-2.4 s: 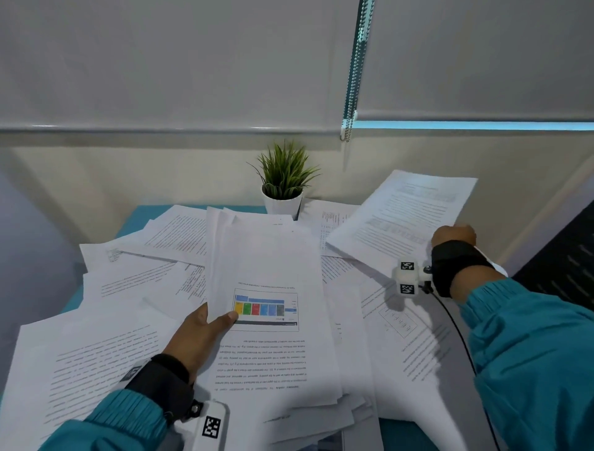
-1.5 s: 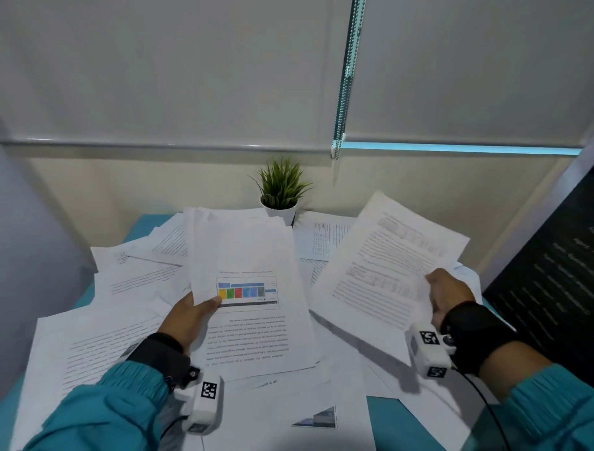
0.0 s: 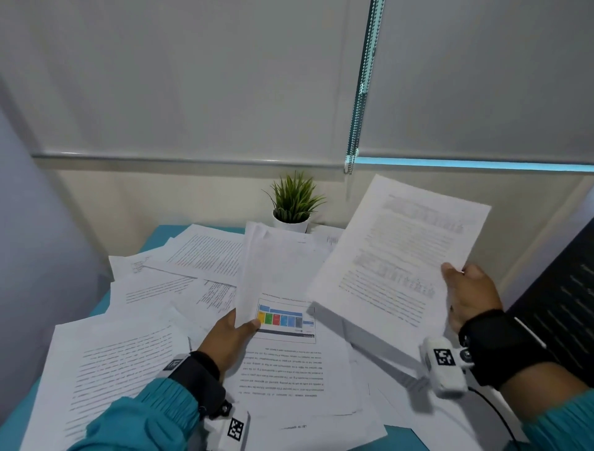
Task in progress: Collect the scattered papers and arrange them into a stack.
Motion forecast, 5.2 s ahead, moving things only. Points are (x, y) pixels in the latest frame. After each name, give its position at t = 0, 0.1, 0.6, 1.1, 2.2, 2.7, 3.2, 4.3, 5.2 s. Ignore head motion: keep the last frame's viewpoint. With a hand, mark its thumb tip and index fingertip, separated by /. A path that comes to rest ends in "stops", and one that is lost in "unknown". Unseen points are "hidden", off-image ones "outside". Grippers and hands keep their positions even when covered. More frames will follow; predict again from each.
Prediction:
stack of printed papers: (290, 325) (287, 328) (278, 325) (315, 329) (292, 326) stops
sheet with text and two small tables: (401, 262) (417, 241) (359, 321) (324, 325) hidden hidden hidden hidden hidden
sheet with small line diagram: (418, 400) (418, 400) (418, 400) (418, 400) (418, 400) (422, 350) (463, 277) (428, 364) (443, 270)
left hand: (260, 321)/(265, 315) (258, 323)/(265, 316) (270, 319)/(277, 312) (288, 324)/(284, 311) (258, 327)/(257, 313) (259, 328)/(258, 313) (261, 326)/(259, 311) (259, 328)/(260, 314) (256, 330)/(258, 315)
right hand: (445, 262)/(441, 265) (463, 247)/(461, 249) (399, 293)/(394, 291) (357, 314)/(366, 301) (393, 336)/(421, 311) (411, 319)/(412, 312) (493, 260)/(493, 264) (422, 340)/(423, 329) (465, 225)/(469, 225)

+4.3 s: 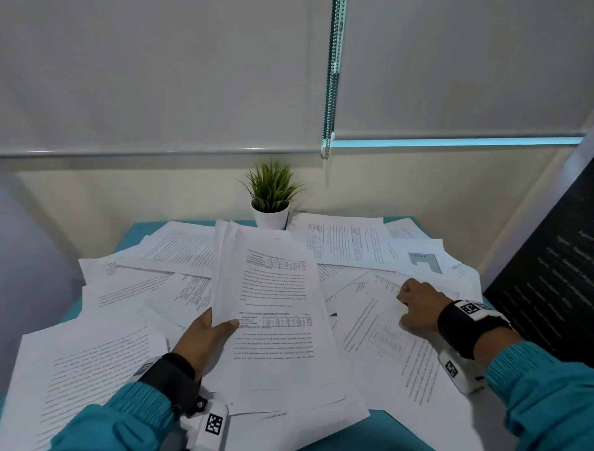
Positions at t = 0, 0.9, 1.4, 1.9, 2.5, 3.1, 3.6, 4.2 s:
stack of printed papers: (274, 318) (274, 318) (257, 320) (280, 320) (275, 316) (275, 320) (272, 317) (271, 289)
sheet with small line diagram: (394, 349) (401, 244) (323, 299) (280, 311) hidden hidden hidden hidden
sheet with long data table: hidden hidden (427, 304) (427, 304) (403, 292) (455, 284) (379, 197) (330, 238)
left hand: (239, 321)/(240, 307) (236, 323)/(238, 308) (241, 320)/(245, 301) (243, 315)/(244, 300) (237, 316)/(235, 301) (242, 314)/(238, 306) (238, 318)/(239, 309) (247, 306)/(233, 303)
right hand: (403, 321)/(404, 310) (439, 204)/(442, 204) (365, 279)/(369, 267) (322, 289)/(322, 282) (387, 282)/(411, 260) (458, 239)/(456, 238) (386, 165)/(389, 158) (336, 229)/(337, 219)

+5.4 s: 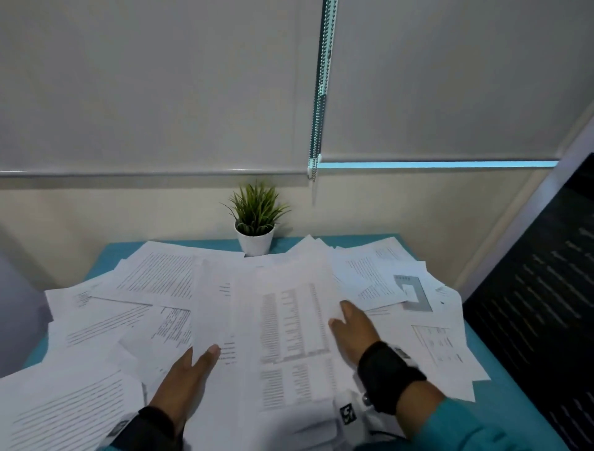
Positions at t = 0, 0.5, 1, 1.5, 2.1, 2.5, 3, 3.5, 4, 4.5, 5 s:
stack of printed papers: (246, 353) (258, 359) (258, 358) (237, 352) (226, 334) (226, 333) (234, 346) (242, 350) (246, 339) (241, 334) (240, 337)
sheet with short paragraph: hidden (362, 367) (378, 353) (389, 292) (306, 326) (312, 317) (346, 216) (259, 338) hidden hidden hidden
left hand: (217, 343)/(218, 337) (218, 361)/(222, 347) (225, 359)/(224, 348) (195, 355)/(199, 343) (200, 354)/(188, 342) (200, 353)/(191, 338) (194, 361)/(200, 344) (209, 344)/(201, 337) (209, 357)/(197, 341) (212, 351)/(195, 338) (210, 356)/(194, 340)
right hand: (332, 317)/(334, 303) (377, 322)/(400, 311) (423, 331)/(423, 328) (414, 234)/(416, 239) (291, 278)/(280, 267) (303, 258)/(299, 261) (375, 202)/(373, 200) (282, 329)/(281, 328) (323, 271)/(319, 257) (315, 268)/(310, 252) (318, 281)/(316, 248)

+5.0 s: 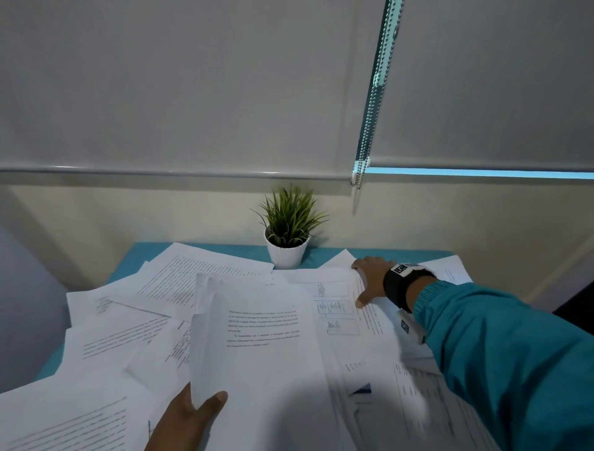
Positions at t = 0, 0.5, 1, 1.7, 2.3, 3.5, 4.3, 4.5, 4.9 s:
stack of printed papers: (265, 370) (266, 375) (266, 366) (265, 362) (268, 373) (237, 380) (262, 375) (260, 377) (258, 386)
sheet with three-box diagram: (332, 307) (339, 311) (381, 315) (378, 352) (363, 309) (311, 384) (260, 386) hidden hidden
sheet with two gray screenshots: hidden hidden hidden hidden hidden (395, 334) (395, 334) (373, 338) (423, 334)
left hand: (229, 396)/(213, 366) (227, 395)/(216, 368) (235, 387)/(212, 364) (232, 391)/(215, 364) (229, 398)/(219, 371) (215, 381)/(215, 365) (228, 394)/(219, 360) (225, 391)/(222, 367) (220, 397)/(221, 370)
right hand: (356, 305)/(354, 265) (365, 274)/(359, 267) (426, 264)/(415, 264) (377, 297)/(367, 279) (391, 246)/(381, 246) (356, 335)/(358, 328) (406, 318)/(456, 302) (405, 318)/(416, 304) (459, 306)/(467, 308)

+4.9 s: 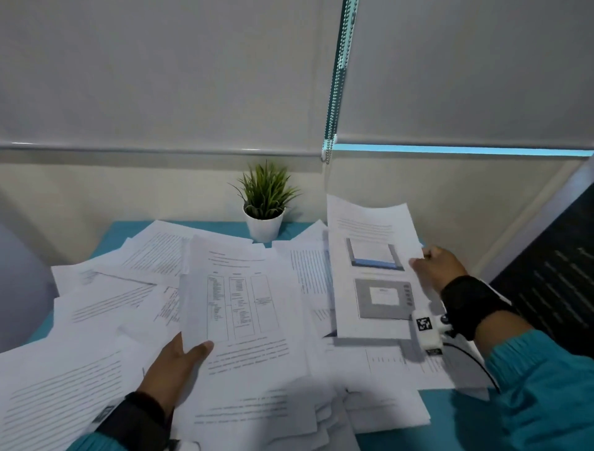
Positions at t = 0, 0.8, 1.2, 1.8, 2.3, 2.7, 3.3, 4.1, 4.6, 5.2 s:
stack of printed papers: (243, 335) (248, 342) (243, 341) (247, 342) (250, 338) (250, 334) (248, 331) (246, 328) (248, 335) (256, 336)
sheet with two gray screenshots: (376, 272) (409, 355) (369, 319) (255, 330) (270, 323) (251, 329) hidden hidden hidden hidden
sheet with dense text: (415, 261) (415, 261) (415, 261) (415, 261) (415, 261) (415, 261) (355, 236) (290, 241) (327, 205) (266, 328)
left hand: (210, 344)/(209, 324) (211, 343)/(212, 327) (213, 345)/(213, 325) (203, 318)/(205, 306) (201, 311)/(206, 311) (215, 341)/(211, 336) (214, 339)/(205, 333) (214, 334)/(209, 330) (212, 342)/(214, 332) (208, 343)/(209, 324)
right hand: (412, 260)/(418, 260) (382, 321)/(369, 307) (383, 264)/(390, 265) (304, 308)/(310, 304) (312, 299)/(314, 298) (350, 249)/(341, 235) (378, 227)/(373, 231) (319, 248)/(316, 250) (397, 188)/(394, 192) (312, 288)/(314, 295)

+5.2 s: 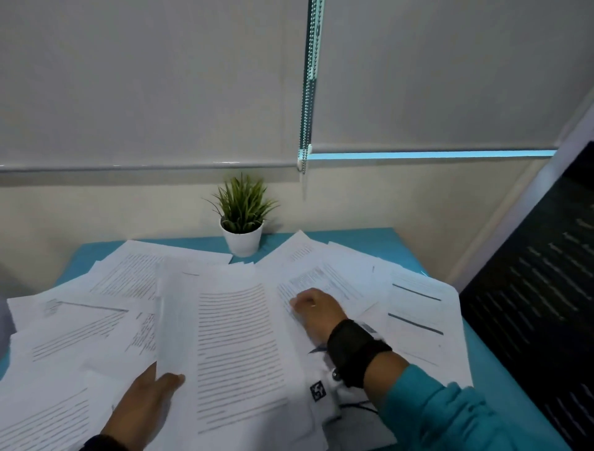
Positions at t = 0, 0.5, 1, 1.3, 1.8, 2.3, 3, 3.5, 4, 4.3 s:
stack of printed papers: (237, 358) (232, 358) (231, 357) (229, 366) (226, 365) (235, 374) (228, 372) stops
sheet with table and paragraphs: (316, 284) (316, 292) (379, 330) (411, 352) (410, 356) (367, 281) (229, 365) (229, 366) hidden hidden
sheet with blue-bar screenshot and grid: (333, 369) (333, 369) (333, 369) (333, 369) (333, 369) (333, 369) (328, 358) (326, 352) (345, 355) (372, 346)
left hand: (184, 370)/(186, 349) (178, 374)/(183, 352) (176, 373)/(180, 351) (177, 379)/(187, 360) (173, 377)/(176, 350) (179, 382)/(194, 358) (193, 354)/(194, 343) (189, 373)/(192, 358) (188, 373)/(189, 361) (184, 373)/(190, 360)
right hand: (293, 303)/(296, 310) (343, 290)/(358, 287) (440, 306)/(449, 303) (450, 315)/(451, 317) (443, 306)/(444, 306) (381, 218)/(389, 221) (258, 311)/(258, 311) (335, 314)/(362, 302) (371, 313)/(388, 317) (403, 303)/(401, 304)

